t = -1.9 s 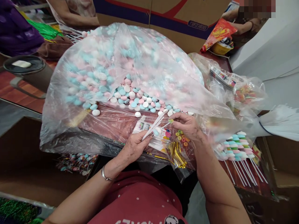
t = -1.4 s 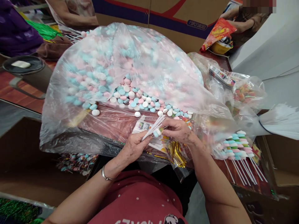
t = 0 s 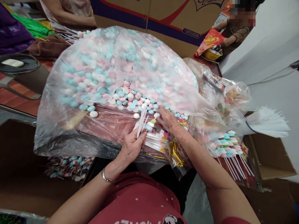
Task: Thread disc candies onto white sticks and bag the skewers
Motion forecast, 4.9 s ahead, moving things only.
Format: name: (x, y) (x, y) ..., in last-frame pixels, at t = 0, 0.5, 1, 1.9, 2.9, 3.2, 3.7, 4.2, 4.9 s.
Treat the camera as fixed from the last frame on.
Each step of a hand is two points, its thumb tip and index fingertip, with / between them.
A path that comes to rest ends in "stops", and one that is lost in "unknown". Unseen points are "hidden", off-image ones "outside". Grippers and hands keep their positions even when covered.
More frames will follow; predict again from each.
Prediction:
bunch of white sticks: (142, 121) (142, 121) (148, 123) (148, 123) (147, 123) (147, 124) (148, 124) (146, 124) (142, 124)
white disc candy: (157, 115) (156, 116) (167, 116) (165, 117) (165, 116) (163, 117) (160, 118) (157, 121) (155, 123)
right hand: (159, 117)/(154, 114) (157, 117)/(153, 115) (167, 116)/(165, 112) (164, 117)/(162, 112) (166, 115)/(162, 110) (166, 116)/(161, 110) (162, 120)/(156, 112) (160, 123)/(152, 116) unknown

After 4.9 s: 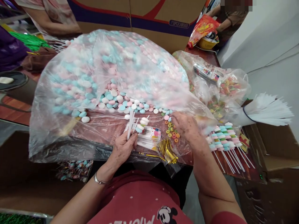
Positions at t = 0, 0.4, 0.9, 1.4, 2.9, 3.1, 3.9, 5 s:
bunch of white sticks: (131, 124) (131, 124) (131, 124) (132, 124) (141, 128) (141, 128) (131, 123) (131, 124)
candy skewer with blue and white discs: (142, 124) (142, 125) (142, 125) (143, 125) (148, 128) (146, 128) (142, 126) (141, 125)
white disc candy: (144, 121) (145, 121) (145, 121) (146, 121) (151, 124) (149, 125) (144, 123) (142, 122)
orange ring candy: hidden hidden hidden hidden (153, 122) (151, 123) (147, 118) (146, 117)
left hand: (136, 134)/(135, 142) (136, 135)/(135, 142) (136, 135)/(136, 141) (136, 135)/(136, 142) (139, 137)/(143, 139) (138, 138)/(141, 141) (136, 135)/(135, 143) (135, 135)/(136, 140)

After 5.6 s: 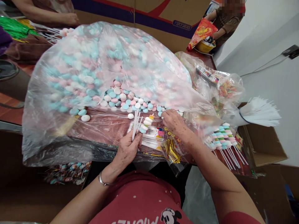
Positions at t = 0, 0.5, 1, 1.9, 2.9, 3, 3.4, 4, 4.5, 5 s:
candy skewer with blue and white discs: (146, 124) (146, 124) (148, 124) (152, 123) (148, 120) (151, 121) (158, 125) (245, 128) (227, 132) (227, 132)
candy skewer with pink and blue discs: hidden hidden hidden hidden hidden hidden (148, 127) (146, 123) stops
white disc candy: (148, 121) (148, 121) (149, 122) (151, 123) (148, 120) (150, 121) (159, 125) hidden hidden hidden
orange ring candy: (151, 117) (152, 117) (152, 117) (154, 119) (150, 117) (154, 118) (162, 121) hidden hidden hidden
blue and white disc candy: hidden (160, 114) (160, 115) (157, 115) (153, 115) (157, 115) (165, 117) (247, 123) hidden hidden
left hand: (140, 134)/(141, 139) (140, 134)/(141, 139) (141, 135)/(141, 141) (143, 135)/(141, 143) (141, 132)/(140, 140) (143, 132)/(141, 139) (149, 138)/(147, 143) (152, 136)/(148, 135) (148, 133)/(144, 133) (143, 132)/(144, 134)
right hand: (165, 117)/(161, 118) (162, 115)/(159, 113) (161, 117)/(159, 115) (157, 116)/(157, 113) (151, 123)/(152, 105) (151, 123)/(156, 104) (155, 128)/(157, 117) (239, 132)/(240, 121) (228, 127)/(229, 119) (161, 113)/(156, 110)

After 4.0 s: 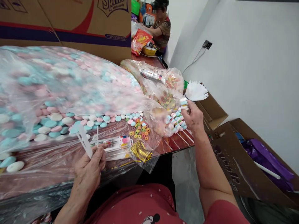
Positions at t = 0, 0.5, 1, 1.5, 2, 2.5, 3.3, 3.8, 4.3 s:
bunch of white sticks: (84, 141) (80, 142) (87, 141) (89, 140) (91, 139) (92, 138) (95, 137) (101, 136) (102, 136)
candy skewer with blue and white discs: (185, 106) (181, 113) stops
candy skewer with pink and blue discs: (98, 136) (98, 136) (101, 136) (102, 136) (104, 135) (104, 135) (106, 136) (111, 135) (111, 135)
pink and blue disc candy: hidden hidden hidden hidden hidden hidden (120, 124) (116, 121) (112, 124)
left hand: (107, 146)/(107, 146) (103, 144)/(103, 146) (100, 145)/(105, 147) (101, 145)/(108, 147) (101, 145)/(109, 145) (102, 145)/(109, 146) (104, 146)/(111, 148) (108, 146)/(113, 147) (108, 146)/(112, 149)
right hand: (182, 110)/(181, 101) (170, 110)/(169, 103) (119, 119)/(116, 119) (110, 116)/(104, 112) (122, 122)/(117, 123) (124, 121)/(119, 119) (122, 124)/(119, 125) (115, 122)/(118, 120) (109, 126)/(113, 123)

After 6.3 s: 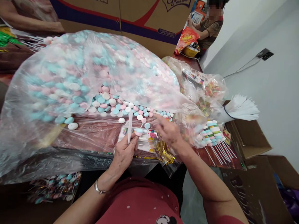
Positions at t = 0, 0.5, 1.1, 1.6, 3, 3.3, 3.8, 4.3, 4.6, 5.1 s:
bunch of white sticks: (130, 127) (130, 127) (130, 126) (131, 127) (142, 130) (138, 130) (134, 129) (133, 128) (133, 128) (131, 128)
candy skewer with pink and blue discs: (139, 132) (139, 132) (139, 132) (140, 132) (146, 135) (144, 135) (142, 132) stops
pink and blue disc candy: (139, 132) (139, 132) (139, 132) (140, 132) (145, 135) (144, 135) (141, 133) stops
yellow ring candy: hidden hidden hidden (163, 128) (150, 128) (147, 132) (143, 129) (144, 129) (143, 129) (142, 128)
left hand: (137, 137)/(139, 135) (138, 137)/(139, 135) (138, 137)/(139, 135) (137, 138)/(139, 136) (142, 141)/(143, 145) (141, 140)/(142, 145) (139, 139)/(142, 140) (139, 139)/(141, 138) stops
right hand: (155, 125)/(149, 117) (163, 126)/(161, 127) (162, 127)/(160, 127) (164, 130)/(163, 133) (151, 129)/(151, 127) (148, 133)/(145, 126) (147, 118)/(142, 117) (158, 118)/(154, 117) (157, 120)/(152, 120) (149, 124)/(145, 125)

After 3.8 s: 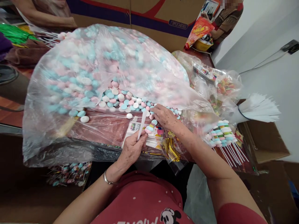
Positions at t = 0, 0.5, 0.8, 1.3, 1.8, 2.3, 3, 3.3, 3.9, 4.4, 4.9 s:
blue disc candy: hidden hidden hidden (154, 121) (154, 123) (158, 123) (157, 121) (156, 121) (162, 115) (157, 117) (157, 118)
right hand: (154, 114)/(149, 113) (166, 115)/(162, 114) (166, 117)/(160, 117) (156, 121)/(152, 121) (158, 123)/(154, 123) (160, 126)/(156, 126) (159, 120)/(156, 122) (158, 122)/(154, 122) (161, 115)/(163, 113) (157, 119)/(159, 116) (159, 116)/(159, 114)

